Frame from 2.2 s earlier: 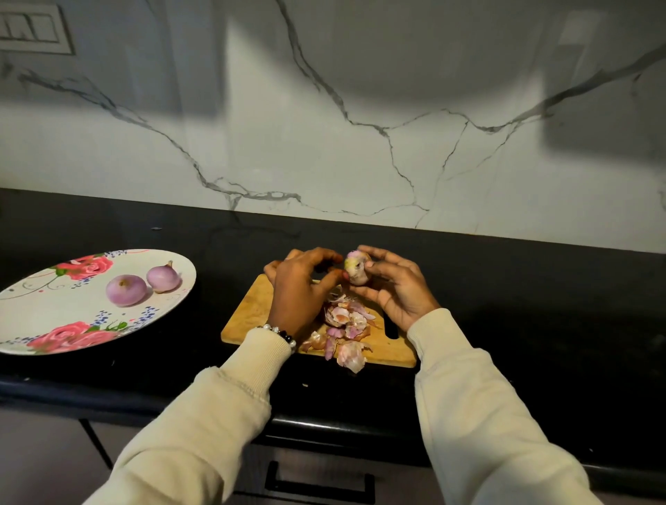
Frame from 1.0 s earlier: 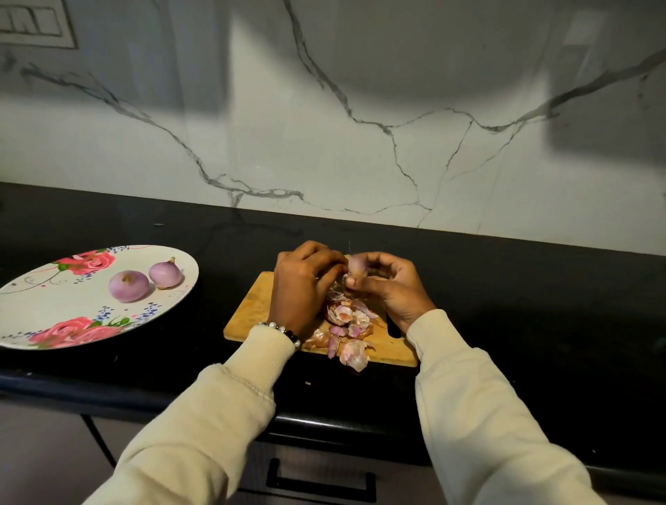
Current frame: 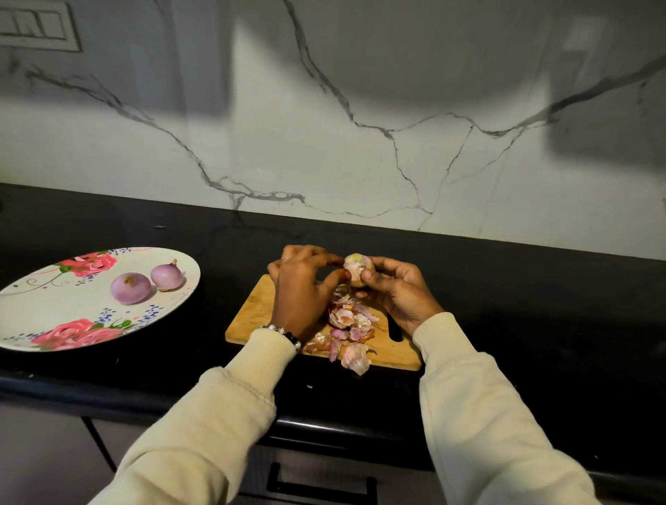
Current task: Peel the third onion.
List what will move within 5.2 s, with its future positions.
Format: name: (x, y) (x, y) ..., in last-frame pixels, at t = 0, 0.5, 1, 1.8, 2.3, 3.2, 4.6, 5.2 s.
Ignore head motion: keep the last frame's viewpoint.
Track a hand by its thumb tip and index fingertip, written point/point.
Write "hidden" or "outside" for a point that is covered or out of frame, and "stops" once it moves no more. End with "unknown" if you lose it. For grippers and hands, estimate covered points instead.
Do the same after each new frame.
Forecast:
left hand: (344, 268)/(341, 259) (346, 274)/(340, 271) (337, 270)/(336, 268) (346, 275)/(345, 268) (346, 274)/(343, 269) (350, 280)/(350, 271) (351, 271)/(350, 260) (353, 280)/(348, 275)
right hand: (360, 274)/(355, 261) (357, 279)/(353, 266) (366, 270)/(360, 264) (357, 281)/(351, 276) (360, 275)/(353, 277) (360, 271)/(353, 276) (371, 264)/(357, 269) (368, 269)/(354, 274)

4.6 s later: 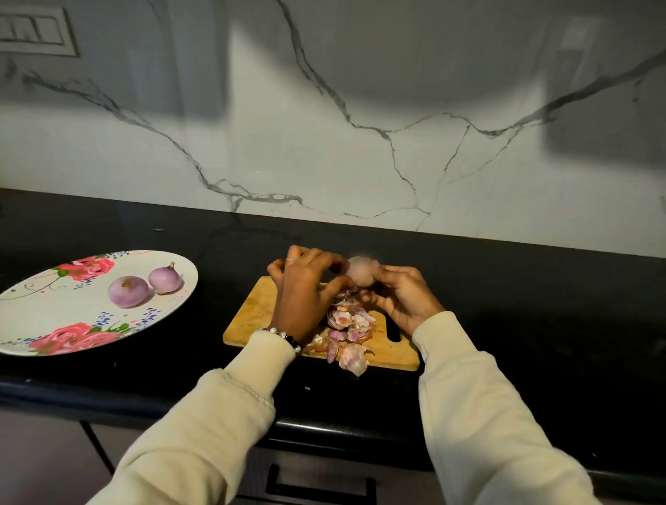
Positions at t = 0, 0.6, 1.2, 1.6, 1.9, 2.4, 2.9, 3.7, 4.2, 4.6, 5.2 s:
small red onion: (361, 272) (357, 276) (367, 270) (365, 270) (359, 274) (357, 273) (360, 275) (357, 279) (352, 284) (355, 278) (353, 284)
left hand: (348, 272)/(347, 261) (350, 281)/(345, 276) (344, 283)/(345, 277) (348, 273)/(345, 270) (342, 267)/(342, 263) (336, 274)/(341, 259) (342, 266)/(343, 261) (346, 274)/(346, 273) (342, 275)/(333, 280) (331, 269)/(325, 268) (343, 281)/(342, 276)
right hand: (368, 264)/(355, 270) (365, 270)/(352, 275) (376, 264)/(363, 270) (374, 265)/(362, 267) (369, 268)/(355, 265) (368, 268)/(353, 260) (368, 270)/(355, 259) (364, 271)/(351, 263) (358, 276)/(347, 268) (363, 272)/(351, 265) (355, 278)/(346, 264)

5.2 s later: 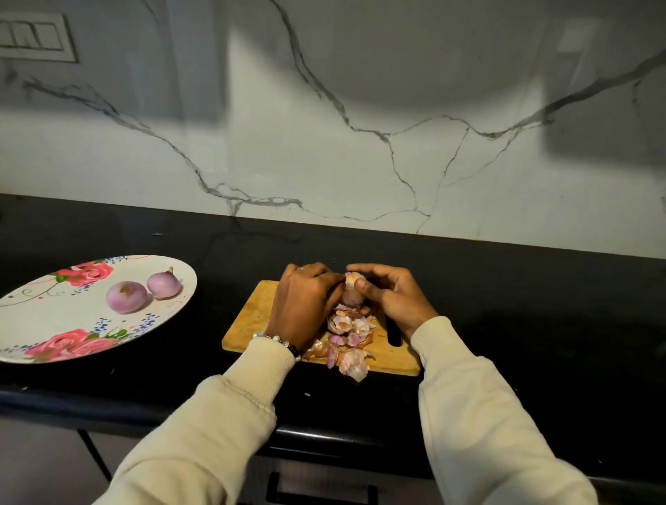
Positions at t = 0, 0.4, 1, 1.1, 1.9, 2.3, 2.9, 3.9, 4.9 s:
left hand: (342, 285)/(342, 280) (332, 288)/(330, 285) (336, 270)/(335, 267) (344, 278)/(348, 267) (333, 274)/(330, 275) (325, 266)/(324, 266) (345, 271)/(346, 254) (345, 282)/(338, 282) (344, 279)/(339, 277)

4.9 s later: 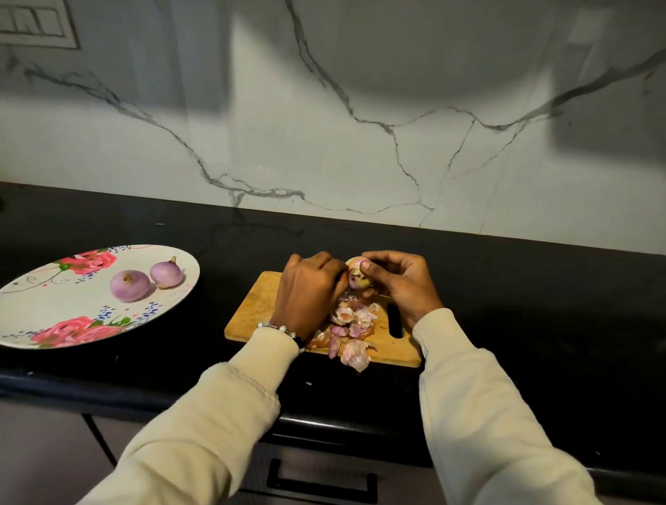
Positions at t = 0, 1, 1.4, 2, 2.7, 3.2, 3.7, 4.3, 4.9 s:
left hand: (346, 270)/(341, 268) (331, 254)/(327, 262) (330, 253)/(321, 269) (350, 271)/(350, 264) (341, 270)/(338, 273) (335, 260)/(335, 266) (349, 264)/(347, 260) (337, 269)/(335, 268) (324, 256)/(324, 250)
right hand: (364, 267)/(362, 257) (368, 263)/(364, 253) (371, 263)/(367, 246) (366, 266)/(361, 251) (361, 268)/(355, 256) (365, 265)/(361, 251) (360, 272)/(357, 254) (353, 276)/(352, 258) (370, 261)/(366, 245)

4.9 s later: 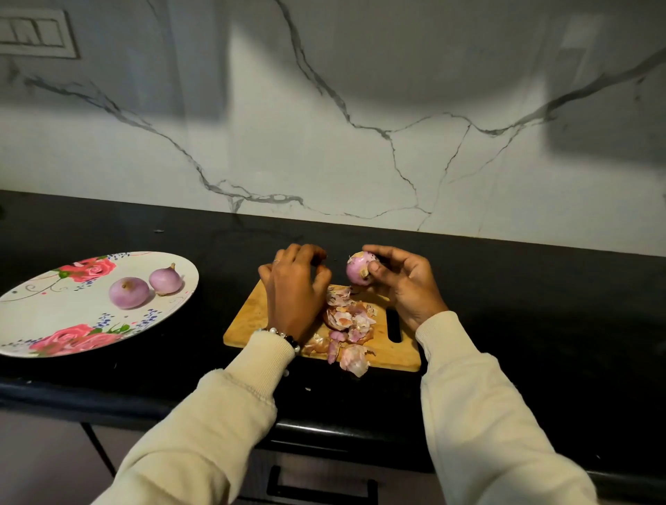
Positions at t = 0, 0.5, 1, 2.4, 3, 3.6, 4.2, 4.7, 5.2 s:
left hand: (322, 261)/(322, 256) (342, 265)/(344, 260) (336, 270)/(337, 271) (343, 268)/(345, 264) (340, 274)/(338, 277) (325, 264)/(330, 260) (356, 279)/(347, 258) (351, 270)/(349, 259) (343, 274)/(343, 270)
right hand: (368, 266)/(364, 250) (363, 272)/(359, 254) (360, 276)/(354, 259) (358, 280)/(355, 255) (352, 287)/(350, 260) (369, 268)/(368, 246) (360, 280)/(358, 252) (361, 282)/(360, 253) (356, 290)/(354, 259)

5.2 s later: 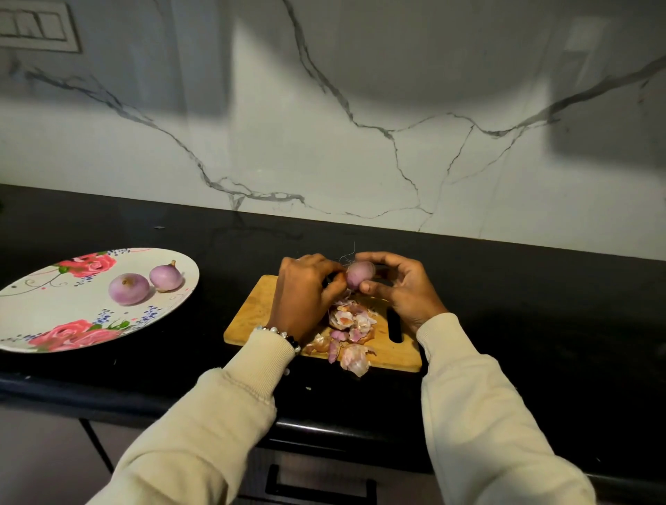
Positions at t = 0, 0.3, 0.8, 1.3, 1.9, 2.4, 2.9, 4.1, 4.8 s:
left hand: (345, 274)/(344, 270) (344, 269)/(342, 268) (334, 267)/(337, 266) (315, 254)/(321, 257) (354, 271)/(352, 257) (352, 279)/(353, 259) (348, 278)/(349, 271) (352, 273)/(349, 261) (350, 279)/(349, 253)
right hand: (357, 289)/(356, 258) (357, 290)/(354, 261) (355, 291)/(353, 259) (361, 294)/(363, 261) (357, 290)/(368, 246) (360, 290)/(366, 258) (359, 298)/(353, 267) (360, 283)/(357, 255) (360, 289)/(366, 254)

